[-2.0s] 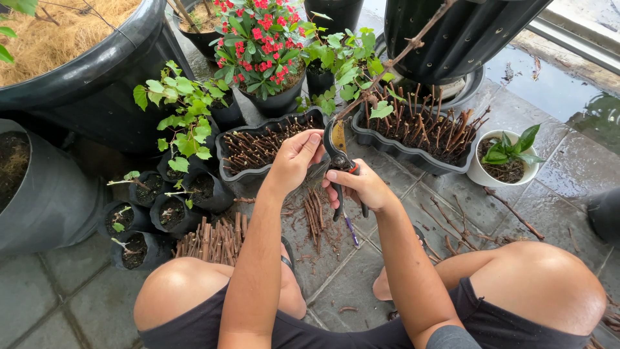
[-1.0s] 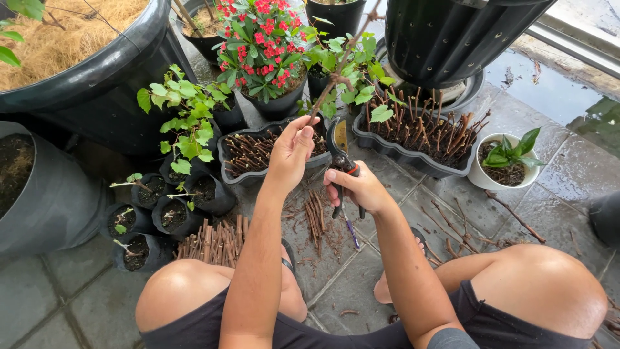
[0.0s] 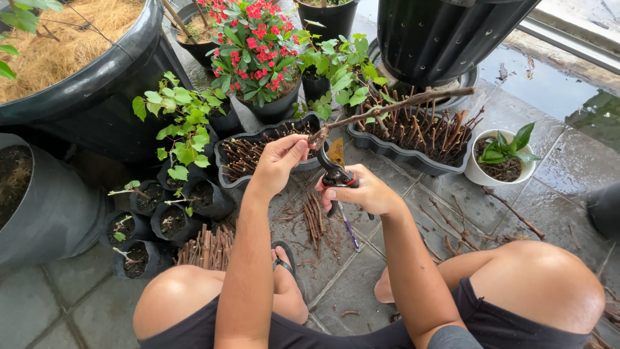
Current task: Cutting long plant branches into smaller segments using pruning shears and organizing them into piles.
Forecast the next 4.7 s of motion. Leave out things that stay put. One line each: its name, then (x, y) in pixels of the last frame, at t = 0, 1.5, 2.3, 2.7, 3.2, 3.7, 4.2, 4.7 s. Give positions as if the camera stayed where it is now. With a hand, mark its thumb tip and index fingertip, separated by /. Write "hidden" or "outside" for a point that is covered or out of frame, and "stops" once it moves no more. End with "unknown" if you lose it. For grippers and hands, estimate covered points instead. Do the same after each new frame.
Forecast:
black and red pruning shears: (336, 174) (318, 166) (319, 171) (311, 175) (314, 178) (321, 176) (327, 171) (323, 167)
long brown budded branch: (354, 118) (301, 144) (289, 148) (280, 149) (290, 143) (288, 153) (293, 156) (296, 155)
left hand: (305, 141)/(316, 143) (278, 142)/(287, 143) (282, 145)/(287, 148) (285, 148)/(287, 149) (286, 143)/(290, 145) (290, 145)/(290, 162) (294, 149)/(295, 165) (296, 148)/(299, 165)
right hand: (322, 196)/(322, 204) (308, 185)/(303, 185) (301, 187)/(309, 201) (294, 191)/(306, 206) (296, 196)/(297, 201) (307, 193)/(304, 195) (315, 189)/(307, 191) (310, 181)/(304, 189)

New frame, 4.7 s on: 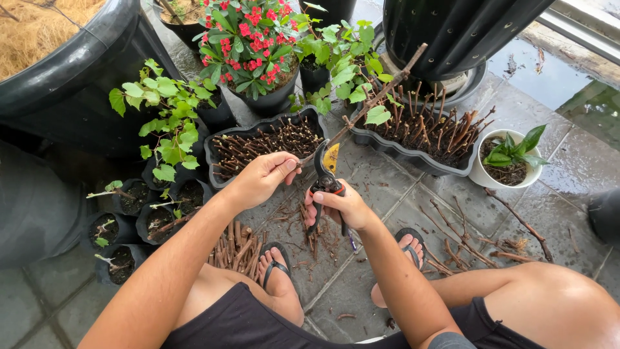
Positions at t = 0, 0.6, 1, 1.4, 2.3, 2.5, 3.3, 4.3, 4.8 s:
black and red pruning shears: (325, 180) (328, 180) (317, 192) (323, 187) (341, 174) (345, 172) (347, 171) (354, 166) (356, 166)
long brown budded branch: (295, 166) (299, 166) (297, 158) (293, 151) (297, 166) (298, 166) (298, 167) (293, 152) (295, 152)
left hand: (295, 158)/(299, 177) (296, 161)/(306, 168) (292, 154)/(302, 164) (283, 151)/(298, 149) (293, 168)/(309, 167) (294, 168)/(310, 166) (295, 170)/(312, 170) (292, 157)/(294, 152) (294, 157)/(295, 151)
right hand: (312, 196)/(304, 203) (311, 195)/(309, 209) (302, 211)/(304, 223) (308, 205)/(307, 211) (326, 190)/(317, 195) (328, 188)/(318, 193) (331, 183)/(323, 195) (338, 177)/(327, 185) (339, 176)/(329, 186)

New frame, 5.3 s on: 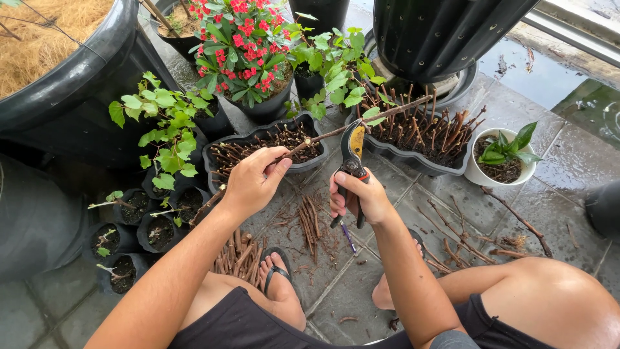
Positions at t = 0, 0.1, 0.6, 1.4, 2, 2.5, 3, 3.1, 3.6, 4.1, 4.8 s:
black and red pruning shears: (352, 165) (352, 166) (345, 173) (351, 168) (368, 157) (371, 158) (361, 162) (361, 163) (359, 166) (347, 172) (405, 177)
long brown budded branch: (288, 155) (288, 155) (281, 152) (284, 158) (271, 160) (219, 186) (193, 193) (192, 193) (192, 193) (189, 194) (240, 180)
left hand: (288, 159)/(288, 154) (288, 159)/(288, 153) (280, 157)/(281, 151) (287, 161)/(286, 156) (271, 159)/(278, 160) (244, 177)/(252, 181) (231, 180)/(235, 183) (230, 181)/(234, 183) (230, 181)/(232, 183) (226, 183)/(228, 185) (245, 181)/(248, 177)
right hand: (338, 177)/(330, 190) (338, 176)/(333, 191) (329, 188)/(322, 195) (335, 178)/(326, 188) (345, 162)/(345, 174) (355, 169)/(362, 180) (351, 178)/(358, 188) (350, 180)/(358, 189) (350, 183)/(357, 189) (340, 187)/(352, 197) (354, 188)/(362, 179)

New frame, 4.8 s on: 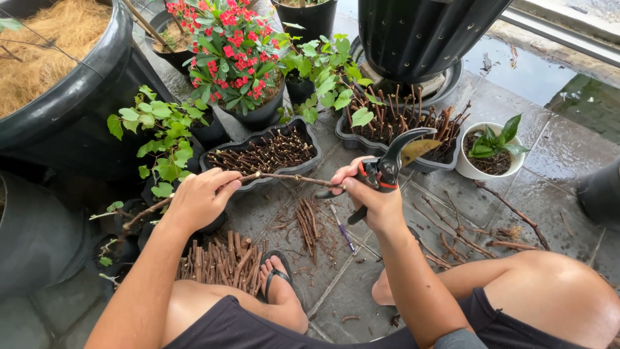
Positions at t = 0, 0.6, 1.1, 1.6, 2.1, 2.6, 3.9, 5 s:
black and red pruning shears: (387, 168) (395, 181) (362, 174) (357, 204) (351, 164) (360, 158) (389, 145) (317, 184)
long brown budded branch: (232, 180) (232, 179) (132, 145) (120, 151) (161, 152) (176, 158) (229, 150) (254, 178)
left hand: (238, 182)/(241, 178) (245, 179)/(247, 174) (127, 138)/(136, 131) (96, 144)/(107, 149) (125, 142)/(137, 151) (132, 148)/(143, 157) (229, 158)/(229, 151) (255, 182)/(257, 175)
right hand: (340, 181)/(347, 172) (350, 187)/(356, 176) (348, 179)/(354, 180) (353, 214)/(367, 211) (334, 162)/(337, 164) (335, 165)/(341, 159) (376, 139)/(373, 140) (303, 187)/(305, 199)

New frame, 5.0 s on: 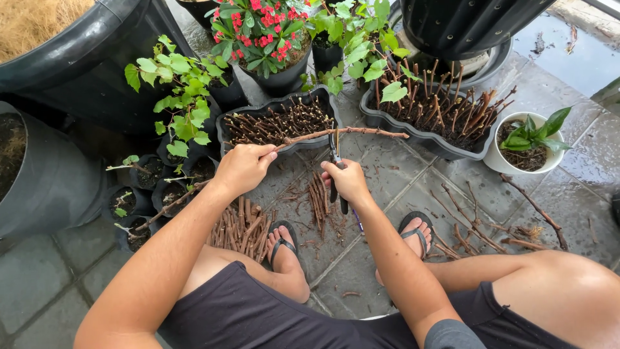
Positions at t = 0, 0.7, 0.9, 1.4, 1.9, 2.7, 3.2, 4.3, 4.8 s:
black and red pruning shears: (336, 163) (336, 191) (333, 200) (333, 197) (355, 175) (322, 172) (316, 168) (329, 202) (334, 198)
long brown budded branch: (271, 149) (250, 186) (250, 188) (243, 186) (251, 157) (267, 144) (271, 149) (259, 187) (259, 183)
left hand: (273, 154)/(275, 147) (250, 190)/(249, 191) (253, 193)/(251, 192) (251, 190)/(248, 188) (255, 163)/(256, 161) (262, 150)/(268, 150) (270, 154)/(277, 154) (260, 189)/(258, 190) (259, 183)/(258, 185)
right hand: (321, 165)/(322, 177) (324, 194)/(328, 203) (321, 204)/(325, 215) (322, 191)/(323, 209) (346, 180)/(351, 174) (317, 189)/(315, 184) (313, 183)/(312, 180) (320, 212)/(322, 217) (323, 203)/(326, 212)

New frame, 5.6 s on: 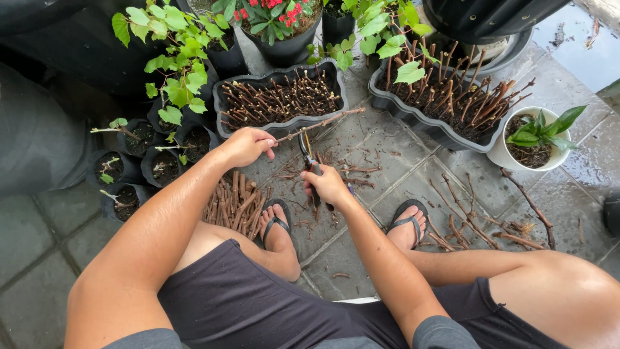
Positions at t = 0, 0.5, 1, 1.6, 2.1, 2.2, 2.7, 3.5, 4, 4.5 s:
black and red pruning shears: (311, 165) (307, 169) (318, 176) (322, 186) (346, 183) (351, 183) (369, 183) (380, 152) (494, 164) (584, 215)
long brown budded branch: (276, 142) (277, 144) (279, 151) (299, 164) hidden hidden hidden hidden hidden hidden
left hand: (272, 146)/(277, 148) (275, 147)/(280, 150) (276, 151)/(272, 144) (300, 165)/(297, 164) (297, 173)/(293, 181) (308, 170)/(304, 181) (337, 145)/(332, 147) (333, 184)/(331, 180) (369, 180)/(368, 170) (374, 171)/(369, 155)
right hand: (301, 175)/(304, 183) (296, 179)/(302, 190) (308, 186)/(311, 197) (313, 195)/(317, 204) (336, 193)/(338, 201) (341, 191)/(342, 198) (357, 190)/(359, 195) (386, 165)/(391, 162) (517, 182)/(513, 168) (585, 230)/(587, 218)

